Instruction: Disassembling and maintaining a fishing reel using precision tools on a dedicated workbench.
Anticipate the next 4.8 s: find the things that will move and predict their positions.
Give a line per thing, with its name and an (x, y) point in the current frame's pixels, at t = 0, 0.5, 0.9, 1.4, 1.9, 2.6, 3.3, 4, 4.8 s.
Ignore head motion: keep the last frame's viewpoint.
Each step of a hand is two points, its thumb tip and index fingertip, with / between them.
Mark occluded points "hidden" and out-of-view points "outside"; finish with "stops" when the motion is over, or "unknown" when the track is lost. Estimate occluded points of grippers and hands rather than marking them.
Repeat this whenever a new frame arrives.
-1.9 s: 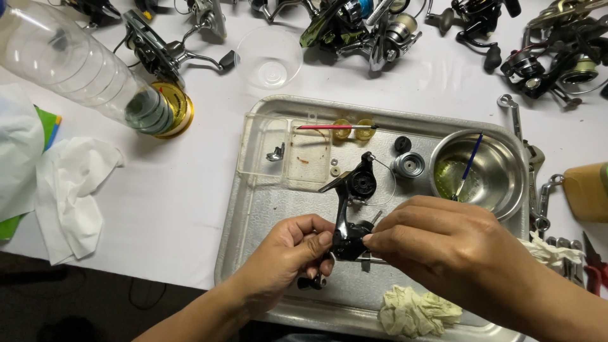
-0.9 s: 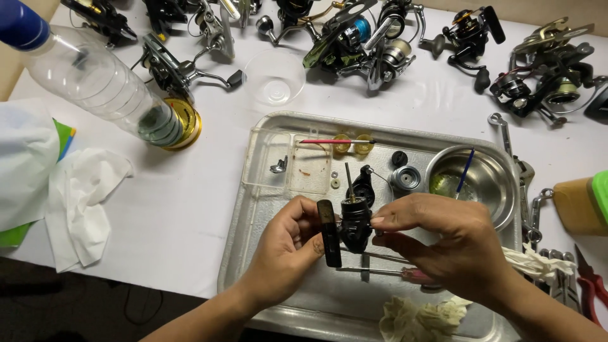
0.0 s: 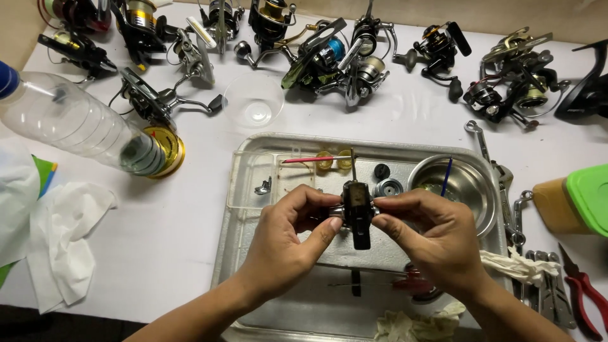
black spinning reel body with crank handle: (357, 209) (352, 222) (349, 233) (351, 236) (359, 243) (369, 242) (374, 250) (380, 255) (378, 266)
left hand: (340, 222)/(341, 205) (322, 235)/(323, 223) (332, 252)/(332, 245) (330, 251)/(328, 248) (336, 254)/(331, 249) (349, 254)/(344, 249) (352, 261)/(345, 255) (354, 266)/(343, 259) (360, 288)/(348, 267)
right hand: (376, 225)/(376, 203) (372, 230)/(368, 212) (365, 229)/(370, 240) (369, 237)/(372, 239) (388, 257)/(374, 225) (389, 240)/(388, 232) (397, 257)/(390, 241) (407, 279)/(392, 236) (409, 285)/(386, 236)

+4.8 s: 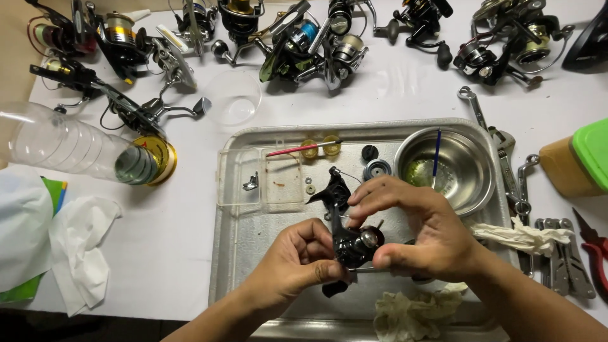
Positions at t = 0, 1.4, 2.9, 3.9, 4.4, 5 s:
left hand: (341, 270)/(331, 251) (346, 271)/(326, 257) (348, 269)/(332, 258) (341, 251)/(329, 250) stops
right hand: (375, 264)/(354, 217) (377, 261)/(359, 249) (389, 277)/(369, 232) (375, 237)/(367, 223) (372, 235)/(374, 226) (375, 241)/(371, 228)

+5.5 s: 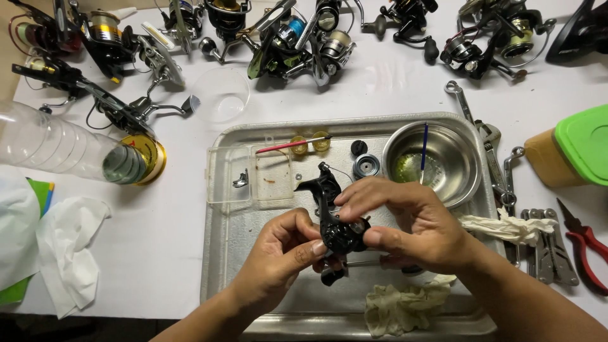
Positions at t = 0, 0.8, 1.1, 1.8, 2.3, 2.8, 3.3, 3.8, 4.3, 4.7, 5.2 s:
black spinning reel body with crank handle: (342, 235) (339, 234) (339, 234) (348, 234) (343, 223) (344, 243) (338, 206) (326, 208) (332, 200) (336, 192) (321, 207)
left hand: (323, 246)/(313, 243) (326, 250)/(311, 255) (325, 248)/(309, 256) (332, 245)/(314, 262) (330, 240)/(315, 262) (323, 268)/(323, 263) (280, 194)/(285, 189) (275, 206)/(263, 199) (293, 236)/(273, 225) (319, 272)/(299, 263) (309, 251)/(294, 254)
right hand: (367, 236)/(346, 218) (351, 238)/(359, 229) (353, 235)/(360, 228) (366, 226)/(363, 224) (396, 227)/(349, 196) (368, 248)/(346, 244) (385, 249)/(369, 252) (352, 260)/(348, 270) (353, 244)/(355, 257) (368, 228)/(365, 240) (359, 242)/(360, 255)

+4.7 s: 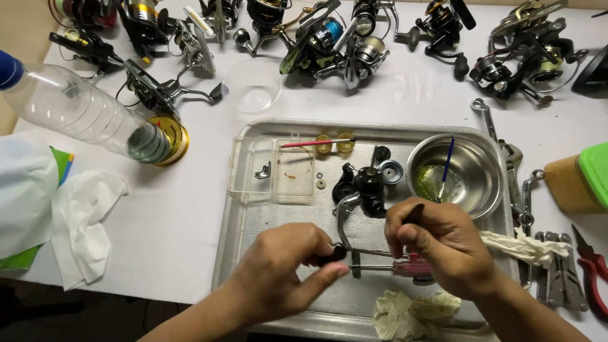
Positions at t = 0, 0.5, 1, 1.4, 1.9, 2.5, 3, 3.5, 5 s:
black spinning reel body with crank handle: (371, 192) (357, 205) (383, 198) (397, 203) (382, 208) (369, 207) (369, 207) (372, 205) (402, 181)
left hand: (347, 269)/(327, 258) (344, 246)/(329, 248) (334, 208)/(349, 189) (372, 213)/(381, 198) (364, 200)/(369, 200) (351, 193)/(358, 192) (352, 195)/(350, 196) (353, 192)/(350, 192) (345, 207)/(338, 211)
right hand: (403, 230)/(395, 243) (394, 243)/(389, 257) (471, 194)/(461, 224) (478, 172)/(474, 207) (470, 191)/(459, 224) (461, 210)/(440, 233) (457, 210)/(442, 237) (461, 205)/(444, 231) (451, 213)/(431, 232)

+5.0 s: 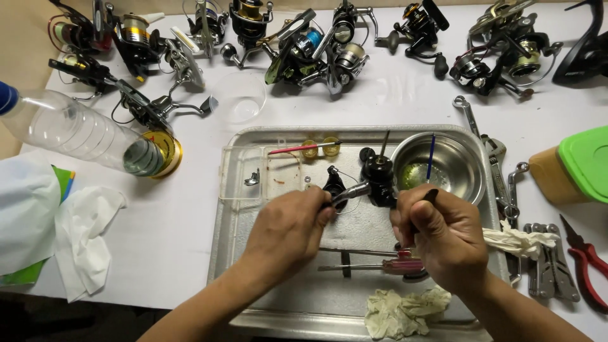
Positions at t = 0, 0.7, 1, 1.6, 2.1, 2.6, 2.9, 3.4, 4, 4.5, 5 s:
black spinning reel body with crank handle: (379, 180) (379, 180) (362, 194) (369, 185) (362, 194) (404, 187) (390, 193) (372, 196) (369, 196) (397, 166) (370, 180)
left hand: (329, 209)/(323, 213) (320, 199)/(311, 197) (334, 209)/(329, 196) (349, 235)/(338, 229) (307, 176)/(298, 175) (340, 197)/(354, 186) (365, 189)/(378, 178) (355, 187)/(354, 192) (354, 185)/(352, 194) (342, 186)/(356, 179) (331, 181)/(323, 168)
right hand: (420, 208)/(406, 228) (431, 209)/(415, 224) (397, 209)/(391, 236) (401, 206)/(392, 225) (403, 224)/(391, 236) (480, 157)/(471, 191) (471, 163)/(460, 199) (454, 181)/(440, 215) (450, 187)/(434, 222) (471, 195)/(442, 209) (402, 219)/(390, 238)

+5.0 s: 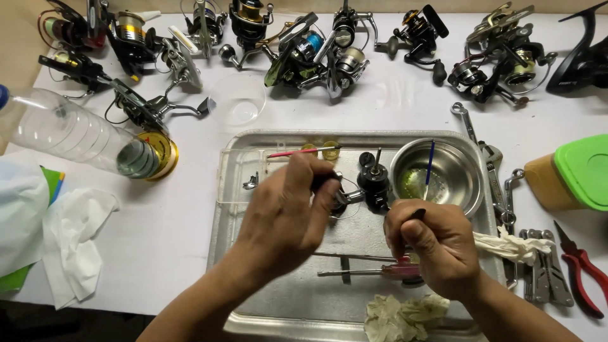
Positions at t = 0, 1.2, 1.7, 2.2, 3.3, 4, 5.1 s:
black spinning reel body with crank handle: (374, 186) (389, 183) (381, 191) (372, 195) (371, 234) (360, 242) (357, 241)
left hand: (335, 186)/(326, 173) (338, 227)/(328, 224) (319, 193)/(309, 195) (313, 187)/(306, 184) (364, 247)/(366, 214) (364, 260)/(367, 220) (364, 261)/(354, 220)
right hand: (408, 226)/(393, 245) (442, 212)/(419, 226) (431, 222)/(408, 237) (412, 230)/(394, 247) (339, 297)/(343, 282) (377, 243)/(373, 237) (379, 236)/(374, 232)

